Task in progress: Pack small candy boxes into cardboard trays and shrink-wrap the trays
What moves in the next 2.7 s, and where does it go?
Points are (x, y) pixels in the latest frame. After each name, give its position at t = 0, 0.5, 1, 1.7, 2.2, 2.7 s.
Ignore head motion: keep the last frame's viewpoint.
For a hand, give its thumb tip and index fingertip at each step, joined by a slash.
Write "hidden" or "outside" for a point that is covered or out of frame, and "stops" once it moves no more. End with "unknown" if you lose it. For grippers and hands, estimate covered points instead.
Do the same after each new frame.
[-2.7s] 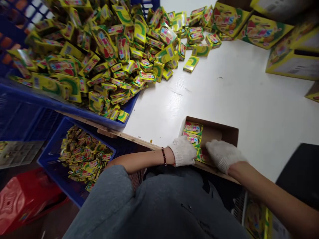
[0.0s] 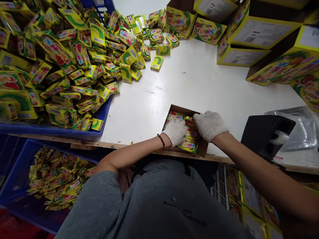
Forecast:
yellow candy box: (188, 129) (186, 124) (183, 122) (182, 123) stops
left hand: (182, 136)/(182, 132) (182, 142)/(186, 132) (182, 144)/(185, 133) (181, 146)/(183, 134) stops
right hand: (201, 123)/(197, 123) (194, 122)/(193, 121) (194, 122)/(190, 120) (193, 122)/(190, 121) (191, 121)/(189, 122) (192, 129)/(188, 126)

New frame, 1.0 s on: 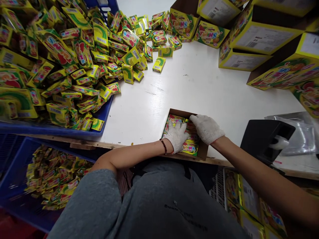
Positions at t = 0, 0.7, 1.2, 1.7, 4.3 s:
left hand: (182, 146)/(185, 135) (182, 148)/(183, 136) (181, 149)/(184, 136) (181, 148)/(184, 135) (150, 131)/(151, 131)
right hand: (195, 124)/(191, 122) (194, 124)/(190, 123) (192, 124)/(190, 124) (193, 131)/(188, 128) unknown

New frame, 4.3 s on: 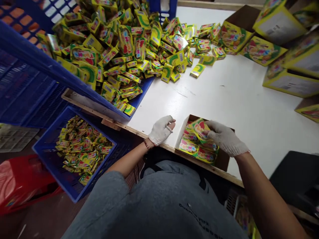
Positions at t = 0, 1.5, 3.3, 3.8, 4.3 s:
yellow candy box: hidden hidden (164, 106) (207, 125) (210, 131)
left hand: (178, 125)/(178, 126) (150, 107)/(154, 102) (166, 110)/(163, 103) (196, 130)/(212, 124) (141, 118)/(137, 112)

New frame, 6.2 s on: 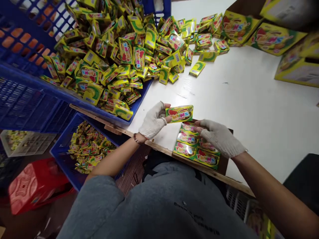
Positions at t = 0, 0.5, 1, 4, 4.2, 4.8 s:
yellow candy box: (179, 114) (215, 138) (211, 132) (231, 141) hidden hidden
bunch of yellow candy boxes: (172, 66) (172, 66) (172, 66) (176, 108) (175, 112) (173, 110)
left hand: (174, 119)/(170, 108) (196, 134)/(202, 127) (197, 156)/(196, 153) (175, 91)/(177, 90) (180, 96)/(180, 99) (191, 127)/(189, 126)
right hand: (194, 129)/(191, 128) (219, 131)/(215, 133) (223, 130)/(216, 131) (209, 100)/(207, 96) (202, 123)/(195, 123) (195, 122)/(194, 124)

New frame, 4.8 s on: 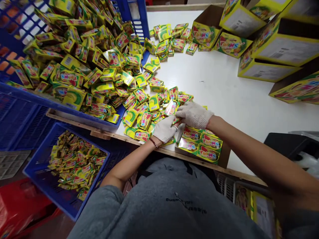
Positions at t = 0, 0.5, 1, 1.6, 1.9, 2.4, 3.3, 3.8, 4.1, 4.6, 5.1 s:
yellow candy box: (169, 141) (171, 139) (170, 132) (187, 147) stops
yellow candy box: hidden (164, 122) (164, 122) (165, 123) (165, 122) (191, 137) (187, 135) stops
yellow candy box: (171, 108) (171, 108) (171, 108) (171, 108) (171, 108) (172, 109) (196, 119) (189, 125) (187, 125) (187, 125) hidden
yellow candy box: hidden hidden hidden hidden hidden hidden hidden hidden hidden (162, 111) (195, 117)
left hand: (178, 124)/(176, 123) (166, 146)/(166, 137) (171, 141)/(168, 126) (163, 125)/(161, 121) (162, 124)/(160, 122) (172, 115)/(166, 108) (189, 121)/(190, 119) (168, 120)/(169, 115) (162, 115)/(166, 110) (165, 112)/(167, 111) (188, 119)/(190, 117)
right hand: (180, 118)/(179, 120) (195, 144)/(198, 145) (190, 141)/(189, 142) (190, 144)/(190, 149) (190, 140)/(189, 141) (196, 132)/(193, 134) (197, 122)/(199, 115) (195, 131)/(194, 134) (193, 132)/(193, 135) (193, 122)/(190, 119) (202, 116)/(201, 116)

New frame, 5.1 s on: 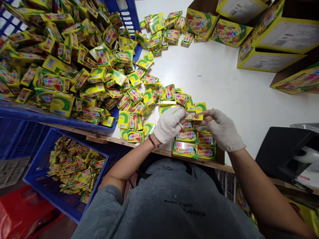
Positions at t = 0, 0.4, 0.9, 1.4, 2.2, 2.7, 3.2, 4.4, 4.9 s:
open cardboard tray: (199, 141) (199, 141) (199, 141) (199, 141) (199, 141) (199, 141) (199, 141) (191, 140) (191, 143)
yellow candy box: (193, 117) (206, 119) (198, 113) (197, 124) (185, 124) (184, 124) hidden hidden hidden
yellow candy box: (168, 122) (168, 122) (168, 122) (168, 122) (171, 122) (164, 119) (192, 114) hidden hidden
yellow candy box: (166, 110) (166, 110) (166, 110) (166, 110) (166, 110) (166, 110) (166, 110) (174, 123) (188, 131)
left hand: (185, 120)/(188, 117) (188, 135)/(190, 132) unknown
right hand: (200, 116)/(199, 115) (210, 120)/(210, 115) (198, 122)/(201, 113) (201, 124)/(205, 118) (191, 130)/(181, 127) (199, 130)/(192, 129) (196, 118)/(190, 115) (187, 131)/(188, 121) (189, 135)/(189, 118)

